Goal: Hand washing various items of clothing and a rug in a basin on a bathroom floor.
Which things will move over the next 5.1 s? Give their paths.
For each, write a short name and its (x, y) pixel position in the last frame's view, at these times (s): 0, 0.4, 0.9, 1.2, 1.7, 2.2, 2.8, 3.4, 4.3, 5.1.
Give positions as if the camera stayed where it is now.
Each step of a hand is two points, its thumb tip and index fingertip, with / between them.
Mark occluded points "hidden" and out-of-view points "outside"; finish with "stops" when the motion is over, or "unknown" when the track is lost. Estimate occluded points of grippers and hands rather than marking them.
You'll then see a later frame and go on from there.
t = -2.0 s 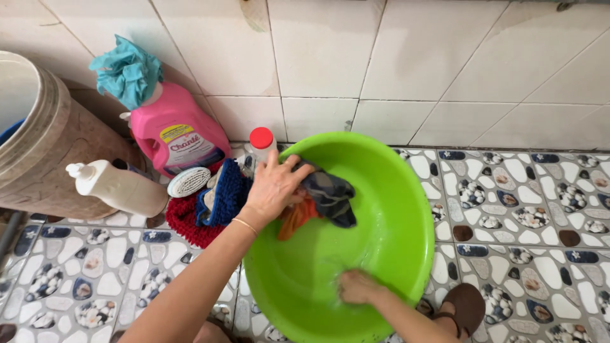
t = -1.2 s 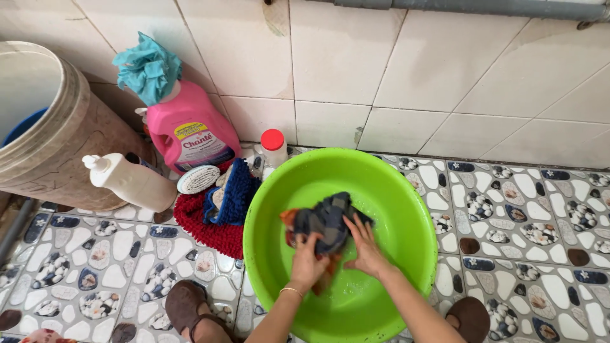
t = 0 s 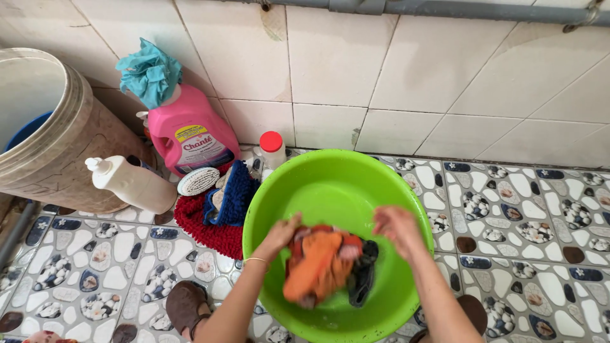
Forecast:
dark plaid cloth: (361, 272) (344, 269) (351, 230) (354, 233) (347, 204) (347, 204) (353, 253) (309, 267) (339, 250) (267, 243)
orange cloth: (316, 267) (320, 238) (322, 233) (312, 255) (357, 260) (358, 272) (320, 298) (320, 298) (320, 298) (318, 248)
red checkered cloth: (329, 238) (330, 223) (322, 271) (329, 280) (324, 233) (310, 273) (310, 235) outside stops
left hand: (308, 230)/(307, 242) (321, 275)/(309, 236) (330, 247)/(312, 217) (328, 265)/(322, 254) (309, 240)/(286, 218) (304, 246)/(310, 253) (322, 250)/(317, 245) (300, 207)/(320, 208) (331, 203)/(322, 199) (292, 231)/(293, 228)
right hand: (377, 216)/(371, 221) (340, 277)/(346, 265) (369, 233)/(386, 209) (350, 263)/(354, 263) (340, 242)/(360, 213) (356, 244)/(356, 246) (345, 264)/(355, 251) (321, 237)/(340, 194) (349, 211)/(364, 214) (317, 240)/(321, 237)

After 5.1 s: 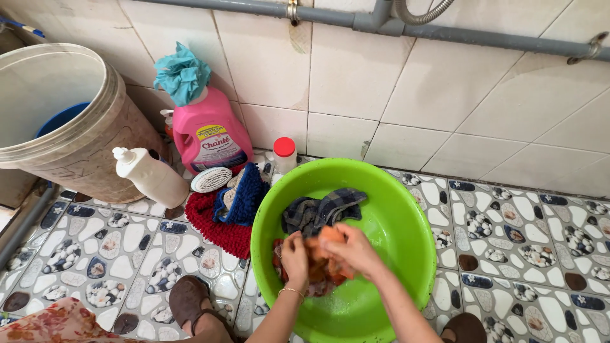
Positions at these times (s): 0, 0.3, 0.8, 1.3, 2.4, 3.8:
orange cloth: (328, 248) (318, 222) (351, 203) (354, 220) hidden (357, 227)
red checkered cloth: (310, 278) (310, 278) (310, 278) (310, 278) (320, 239) (330, 275)
left hand: (298, 236)/(298, 233) (291, 199)/(323, 194) (345, 186)/(344, 190) (318, 199)/(303, 191) (304, 204)/(337, 201) (320, 264)/(307, 259)
right hand: (324, 244)/(328, 242) (307, 236)/(336, 200) (355, 196)/(363, 197) (380, 202)/(401, 199) (366, 189)/(353, 182) (343, 295)/(350, 263)

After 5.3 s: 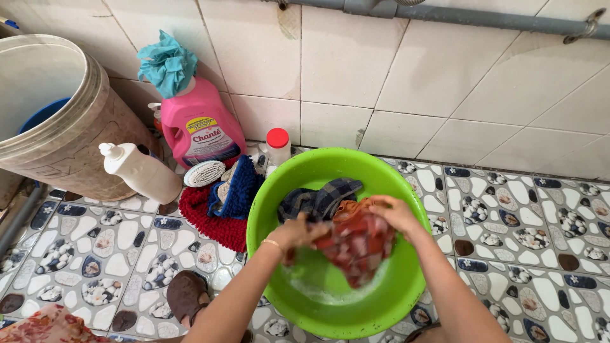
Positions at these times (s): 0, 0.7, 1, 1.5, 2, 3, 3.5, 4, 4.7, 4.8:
green plastic basin: (339, 243) (339, 243) (339, 243) (339, 243) (339, 243) (339, 243) (337, 232) (399, 218) (452, 210) (452, 210)
dark plaid cloth: (317, 200) (317, 200) (317, 200) (317, 200) (317, 200) (302, 237) (399, 200) stops
orange cloth: (353, 207) (324, 269) (327, 245) (348, 184) (344, 218) (432, 241) stops
red checkered cloth: (355, 244) (323, 247) (334, 222) (350, 210) (356, 219) (394, 175) stops
blue rug: (235, 190) (235, 190) (235, 190) (235, 190) (235, 190) (235, 190) (229, 184) (230, 178) (277, 201) (281, 205)
left hand: (329, 225)/(303, 218) (295, 224)/(321, 234) (302, 205)/(333, 203) (354, 199)/(346, 200) (312, 195)/(297, 178) (269, 191)/(270, 188) (240, 204)/(221, 188) (243, 178)/(240, 177) (280, 155)/(286, 154) (288, 163)/(295, 161)
right hand: (366, 207)/(368, 200) (338, 249)/(323, 232) (350, 221)/(356, 188) (372, 200)/(367, 205) (393, 183)/(385, 195) (316, 205)/(327, 190) (241, 248)/(242, 224) (302, 212)/(302, 193) (307, 201)/(300, 158) (305, 202)/(300, 157)

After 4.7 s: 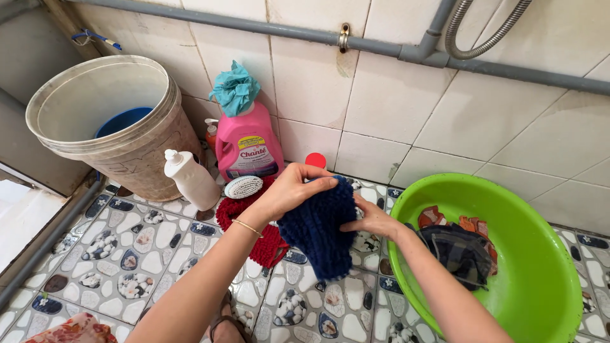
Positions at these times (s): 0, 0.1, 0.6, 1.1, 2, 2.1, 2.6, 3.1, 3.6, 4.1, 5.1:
blue rug: (319, 226) (324, 229) (323, 234) (316, 243) (316, 245) (317, 247) stops
white oval scrub brush: (244, 187) (244, 187) (244, 187) (244, 187) (244, 187) (244, 187) (244, 187) (248, 185) (320, 239) (336, 241) (377, 218)
left hand: (333, 183)/(337, 183) (340, 192)/(344, 190) (317, 196)/(316, 194) (269, 200)/(269, 197) (278, 270)/(260, 253) (275, 270)/(258, 257) (252, 252)/(238, 254) (250, 195)/(229, 177) (306, 241)/(305, 219) (292, 278)/(263, 234) (295, 279)/(267, 234)
right hand: (344, 230)/(340, 189) (344, 231)/(341, 188) (376, 246)/(368, 233) (382, 170)/(379, 160) (380, 238)/(375, 225) (375, 242)/(369, 227) (379, 233)/(380, 228) (339, 275)/(341, 245) (323, 240)/(336, 209) (333, 257)/(339, 237) (365, 224)/(369, 203)

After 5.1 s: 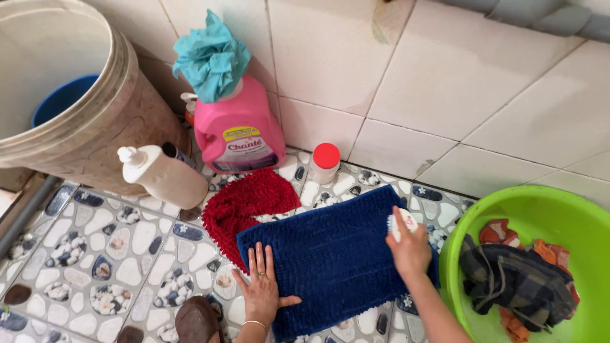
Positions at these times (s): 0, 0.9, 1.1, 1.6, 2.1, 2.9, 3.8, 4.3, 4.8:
dark plaid cloth: (517, 283) (512, 278) (483, 268) stops
orange cloth: (514, 326) (514, 326) (514, 326) outside hidden hidden outside (487, 282) (411, 282)
red checkered cloth: (498, 232) (498, 232) (498, 232) (560, 302) outside (570, 311) (538, 298) stops
white oval scrub brush: (401, 224) (393, 241) stops
left hand: (300, 302)/(265, 246) (394, 281)/(382, 246) (416, 278)/(405, 250) (426, 286)/(416, 263) (531, 277)/(513, 260) (511, 254)/(499, 246) (500, 256)/(483, 251) (443, 237)/(469, 228) (392, 221)/(422, 222)
right hand: (389, 236)/(395, 209) (538, 280)/(543, 271) (565, 316)/(554, 311) outside/(607, 263) outside outside outside (520, 278)/(532, 235) (463, 273)/(483, 211)

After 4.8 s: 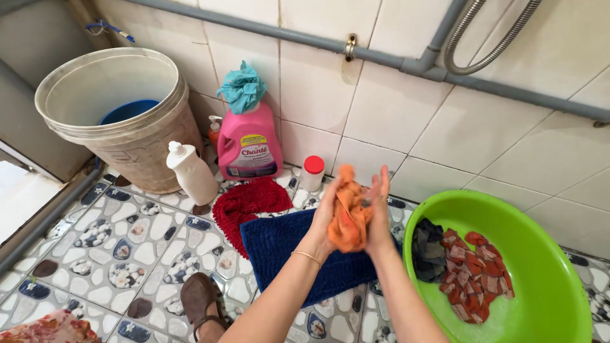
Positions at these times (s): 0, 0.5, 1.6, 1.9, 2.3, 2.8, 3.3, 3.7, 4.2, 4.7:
orange cloth: (349, 213) (334, 187) (456, 235) (455, 246) stops
white oval scrub brush: (357, 228) (357, 228) (357, 228) (357, 228) (354, 218) (341, 223) (361, 211) (359, 218) (369, 215) (351, 202)
left hand: (338, 177)/(357, 181) (340, 173)/(340, 176) (329, 220)/(326, 201) (298, 255)/(293, 236) (273, 282)/(266, 260) (269, 288)/(266, 260) (269, 282)/(265, 255) (267, 284)/(265, 256) (268, 282)/(266, 253) (270, 287)/(266, 255)
right hand: (366, 191)/(383, 167) (336, 182)/(341, 180) (476, 213)/(477, 215) (379, 215)/(381, 206) (347, 231)/(357, 207) (329, 238)/(335, 220) (341, 216)/(347, 210) (345, 225)/(353, 218) (358, 220)/(375, 204) (335, 211)/(355, 196)

